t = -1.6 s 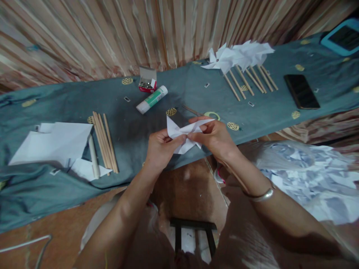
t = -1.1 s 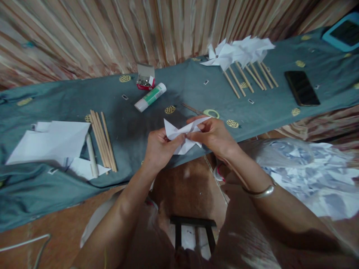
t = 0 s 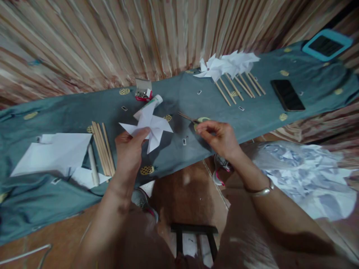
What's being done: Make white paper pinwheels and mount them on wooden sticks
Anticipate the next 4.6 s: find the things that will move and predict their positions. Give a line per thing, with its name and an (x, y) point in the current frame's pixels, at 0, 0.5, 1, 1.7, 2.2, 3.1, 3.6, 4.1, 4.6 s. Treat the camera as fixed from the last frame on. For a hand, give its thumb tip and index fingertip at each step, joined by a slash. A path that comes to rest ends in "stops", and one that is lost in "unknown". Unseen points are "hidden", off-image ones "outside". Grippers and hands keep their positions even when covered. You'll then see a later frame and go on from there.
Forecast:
white paper pinwheel: (150, 128) (153, 129) (160, 132) (169, 134) (172, 135) (184, 136) (183, 138) stops
left hand: (151, 127)/(147, 128) (154, 130)/(150, 129) (160, 133)/(158, 134) (169, 135)/(167, 137) (173, 136)/(170, 138) (181, 144)/(168, 125) (181, 144)/(178, 139) (180, 143)/(177, 143) (180, 143)/(176, 143)
right hand: (198, 131)/(196, 131) (189, 138)/(185, 138) (189, 138)/(188, 144) (190, 137)/(189, 138) (192, 132)/(188, 127) (187, 135)/(191, 141) (185, 138)/(189, 141) (184, 141)/(187, 143) (185, 141)/(187, 145)

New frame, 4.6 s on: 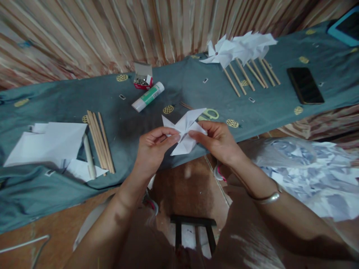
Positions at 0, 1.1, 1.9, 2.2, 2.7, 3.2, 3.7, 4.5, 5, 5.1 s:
white paper pinwheel: (184, 132) (183, 134) (185, 135) (186, 132) (185, 134) (184, 134) (176, 130) (182, 132) stops
left hand: (182, 136)/(178, 136) (183, 136)/(180, 137) (184, 137)/(181, 138) (185, 137)/(173, 120) (189, 137)/(184, 137) (186, 135)/(182, 135) (178, 132)/(176, 136) (186, 134)/(181, 133) stops
right hand: (187, 134)/(190, 139) (186, 137)/(192, 143) (185, 139)/(193, 142) (187, 134)/(193, 138) (183, 135)/(188, 139) (184, 135)/(188, 136) (190, 143)/(188, 137) (189, 137)/(189, 139) stops

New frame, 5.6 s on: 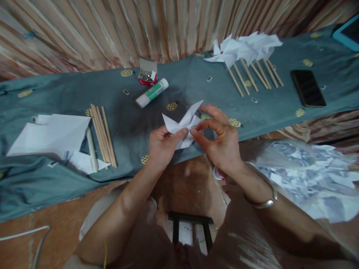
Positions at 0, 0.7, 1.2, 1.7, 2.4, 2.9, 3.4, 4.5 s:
white paper pinwheel: (187, 127) (187, 128) (186, 128) (183, 129) (158, 124) (173, 140) (183, 135) (185, 139)
left hand: (189, 130)/(186, 128) (189, 130)/(187, 128) (189, 130)/(186, 129) (184, 130)/(182, 132) (161, 127)/(157, 124) (176, 142)/(170, 137) (186, 137)/(181, 134) (191, 140)/(185, 137)
right hand: (193, 130)/(193, 133) (193, 130)/(194, 133) (192, 131)/(193, 134) (198, 125)/(201, 120) (199, 127)/(194, 125) (197, 131)/(193, 135) (201, 138)/(201, 139) (190, 144)/(189, 145)

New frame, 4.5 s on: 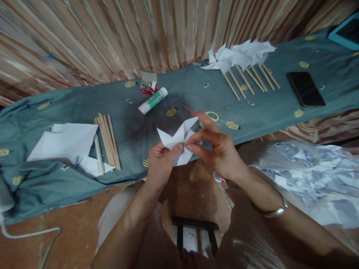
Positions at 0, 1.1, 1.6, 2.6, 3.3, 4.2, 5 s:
small metal thumbtack: (185, 145) (184, 144) (183, 143) (183, 143) (181, 140) stops
right hand: (187, 146)/(186, 148) (183, 145)/(186, 148) (183, 145)/(187, 143) (181, 145)/(183, 141) (180, 142)/(183, 140) stops

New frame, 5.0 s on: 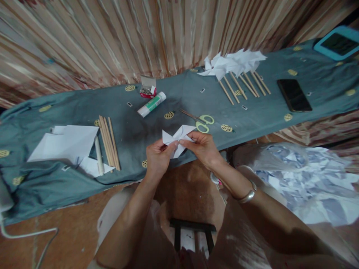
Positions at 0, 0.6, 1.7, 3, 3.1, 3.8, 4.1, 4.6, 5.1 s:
left hand: (179, 142)/(177, 139) (179, 142)/(178, 139) (182, 142)/(176, 139) (181, 143)/(176, 140) (181, 143)/(176, 140) (180, 142)/(175, 139) (178, 143)/(174, 141) (173, 142)/(170, 139) (116, 142)/(113, 132)
right hand: (178, 142)/(182, 143) (179, 142)/(182, 143) (177, 142)/(181, 144) (177, 142)/(179, 142) (177, 143)/(178, 142) (176, 142)/(179, 142) (175, 143)/(176, 143) (171, 143)/(174, 142) (178, 140)/(180, 138)

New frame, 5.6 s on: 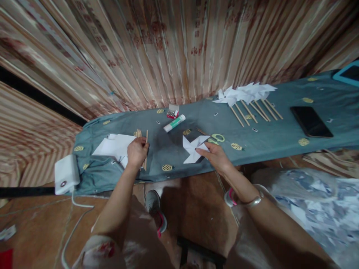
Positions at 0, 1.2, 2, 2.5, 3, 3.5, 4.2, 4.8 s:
white paper pinwheel: (195, 149) (181, 163) (183, 162) (184, 163) (181, 162) (183, 163) (186, 158) (184, 157)
wooden stick: (146, 149) (181, 176) (181, 179) (182, 179) (183, 182) (183, 181) (182, 179) (182, 186)
left hand: (148, 144)/(148, 141) (180, 171)/(183, 175) (180, 171)/(184, 176) (181, 172)/(185, 177) (182, 174)/(186, 180) (183, 174)/(187, 177) (184, 173)/(186, 172) (186, 175)/(186, 173)
right hand: (193, 151)/(196, 150) (186, 162)/(182, 160) (185, 163)/(185, 162) (188, 164)/(185, 162) (192, 162)/(183, 160) (192, 163)/(186, 159) (186, 157)/(186, 157) (187, 158)/(185, 157)

